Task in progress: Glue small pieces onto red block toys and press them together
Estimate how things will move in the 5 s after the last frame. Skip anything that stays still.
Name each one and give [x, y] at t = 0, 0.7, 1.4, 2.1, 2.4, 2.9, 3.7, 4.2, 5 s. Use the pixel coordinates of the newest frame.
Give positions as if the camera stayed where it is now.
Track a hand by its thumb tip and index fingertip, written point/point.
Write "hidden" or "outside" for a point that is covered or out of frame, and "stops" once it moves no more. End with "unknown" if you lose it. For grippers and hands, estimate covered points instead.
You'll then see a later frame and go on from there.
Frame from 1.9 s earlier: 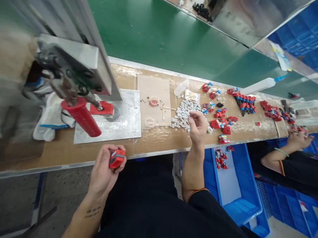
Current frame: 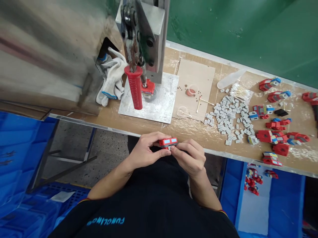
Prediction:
red block toy body: [168, 143] [180, 149] [191, 148] [180, 155] [180, 155] [178, 156] [180, 158] [179, 150] [185, 159]
small gray plastic piece: [170, 148] [182, 154] [193, 152] [182, 160] [182, 161] [182, 162] [183, 164] hidden hidden
left hand: [173, 152]/[174, 142] [183, 161]/[183, 144] [194, 160]/[194, 143] [187, 168]/[186, 151] [185, 171]/[183, 155] [185, 172]/[183, 156] [185, 169]/[185, 157] [183, 156]/[181, 147] [181, 161]/[181, 160]
right hand: [172, 148]/[169, 151] [183, 157]/[183, 151] [196, 154]/[193, 155] [184, 161]/[184, 164] [184, 162]/[183, 165] [184, 160]/[179, 166] [183, 166]/[183, 163] [179, 157]/[179, 150] [180, 168]/[186, 153]

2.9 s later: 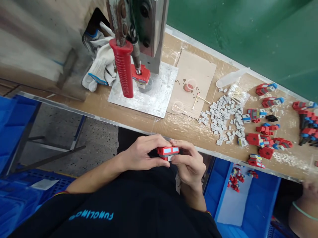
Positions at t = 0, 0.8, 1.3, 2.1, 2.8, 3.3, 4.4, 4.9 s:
red block toy body: [168, 152] [169, 155] [170, 146] [174, 156] [170, 158] [169, 161] [168, 165] [169, 161]
left hand: [172, 169]/[172, 152] [173, 166]/[175, 154] [173, 153]/[171, 143] [170, 158]/[169, 156] [168, 158]/[167, 158] [166, 160]/[166, 163] [163, 164]/[153, 172] [164, 160]/[154, 168]
right hand: [173, 156]/[167, 162] [172, 162]/[172, 160] [169, 153]/[169, 146] [167, 164]/[176, 150] [167, 164]/[173, 152] [165, 167]/[170, 156] [162, 173]/[168, 157] [162, 168]/[170, 154]

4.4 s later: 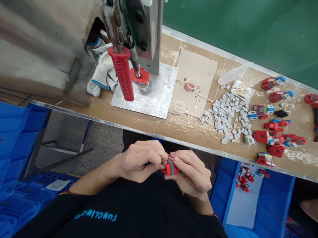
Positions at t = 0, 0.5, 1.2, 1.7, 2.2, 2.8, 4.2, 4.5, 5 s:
red block toy body: [170, 166] [171, 162] [174, 154] [171, 152] [164, 163] [163, 161] [159, 165] [161, 160] [160, 164]
small gray plastic piece: hidden hidden [174, 146] hidden hidden hidden [167, 161] stops
left hand: [166, 165]/[156, 173] [166, 160]/[157, 169] [174, 165]/[170, 151] [173, 169]/[175, 146] [165, 183]/[172, 162] [164, 179]/[170, 161] [162, 185]/[168, 163] [164, 179]/[168, 161] [164, 181]/[168, 161]
right hand: [165, 174]/[170, 158] [165, 169]/[172, 154] [171, 165]/[182, 150] [168, 163]/[177, 152] [171, 165]/[169, 162] [171, 164]/[166, 161] [165, 164]/[171, 178] [168, 161]/[171, 173] [167, 161]/[171, 172]

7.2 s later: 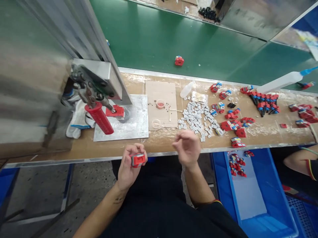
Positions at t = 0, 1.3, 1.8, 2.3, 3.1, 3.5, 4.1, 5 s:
red block toy body: [139, 159] [139, 147] [143, 152] [142, 153] [138, 150] [135, 147] [139, 150] [139, 150]
small gray plastic piece: hidden [141, 150] [146, 156] [145, 157] [141, 153] [138, 150] hidden hidden
wooden cotton swab: [164, 126] [169, 134] [155, 149] [154, 150] [174, 133] [164, 124] [151, 147] [152, 150]
left hand: [127, 155]/[137, 157] [148, 155]/[140, 143] [154, 160]/[144, 148] [154, 159]/[144, 149] [149, 155]/[139, 147] [145, 151]/[136, 143] [151, 156]/[142, 147] [151, 156]/[142, 147]
right hand: [169, 145]/[173, 139] [164, 133]/[169, 135] [153, 148]/[157, 149] [150, 150]/[154, 150] [166, 132]/[170, 134] [158, 122]/[159, 123] [147, 147]/[151, 150] [147, 149]/[151, 152]

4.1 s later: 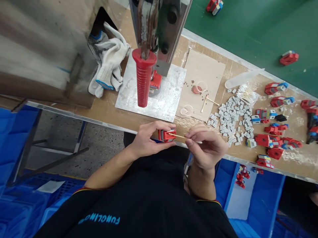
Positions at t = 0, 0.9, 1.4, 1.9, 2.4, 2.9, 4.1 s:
red block toy body: [166, 135] [167, 135] [166, 135] [165, 135] [161, 130] [163, 131] [164, 133]
wooden cotton swab: [185, 138] [184, 141] [184, 141] [188, 140] [195, 113] [191, 136] [184, 135]
left hand: [178, 146]/[171, 132] [177, 146]/[172, 133] [177, 145]/[172, 134] [174, 142]/[171, 134] [169, 134]/[165, 128] [173, 136]/[169, 130] [173, 137]/[170, 131]
right hand: [184, 138]/[189, 143] [182, 140]/[188, 145] [181, 140]/[188, 146] [186, 138]/[193, 144] [191, 109]/[193, 113] [191, 135]/[195, 143] [182, 134]/[187, 142]

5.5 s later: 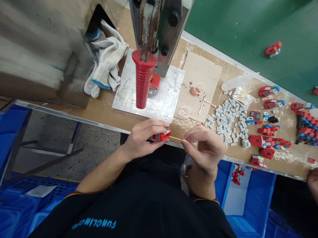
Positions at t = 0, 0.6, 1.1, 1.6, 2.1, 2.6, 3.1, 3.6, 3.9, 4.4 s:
red block toy body: [161, 136] [159, 135] [158, 133] [159, 134] [162, 135] [162, 135] [160, 135] [149, 132] [151, 130] [148, 129]
small gray plastic piece: hidden [163, 139] hidden hidden hidden hidden hidden [151, 137] [149, 134] [147, 133]
wooden cotton swab: [183, 140] [210, 132] [193, 117] [194, 116] [180, 143] [179, 142] [219, 138] [192, 115] stops
left hand: [170, 138]/[168, 135] [169, 142]/[163, 134] [167, 139]/[162, 132] [167, 139]/[162, 132] [170, 142]/[168, 135] [170, 142]/[167, 135] [168, 141]/[165, 135] [158, 137]/[151, 129] [158, 137]/[150, 126] [155, 134]/[149, 124]
right hand: [179, 138]/[185, 146] [206, 129]/[211, 136] [189, 113]/[191, 117] [192, 113]/[194, 117] [176, 142]/[183, 148] [175, 141]/[182, 148] [210, 135]/[213, 141] [192, 114]/[194, 113] [231, 118]/[229, 117] [265, 118]/[259, 118]

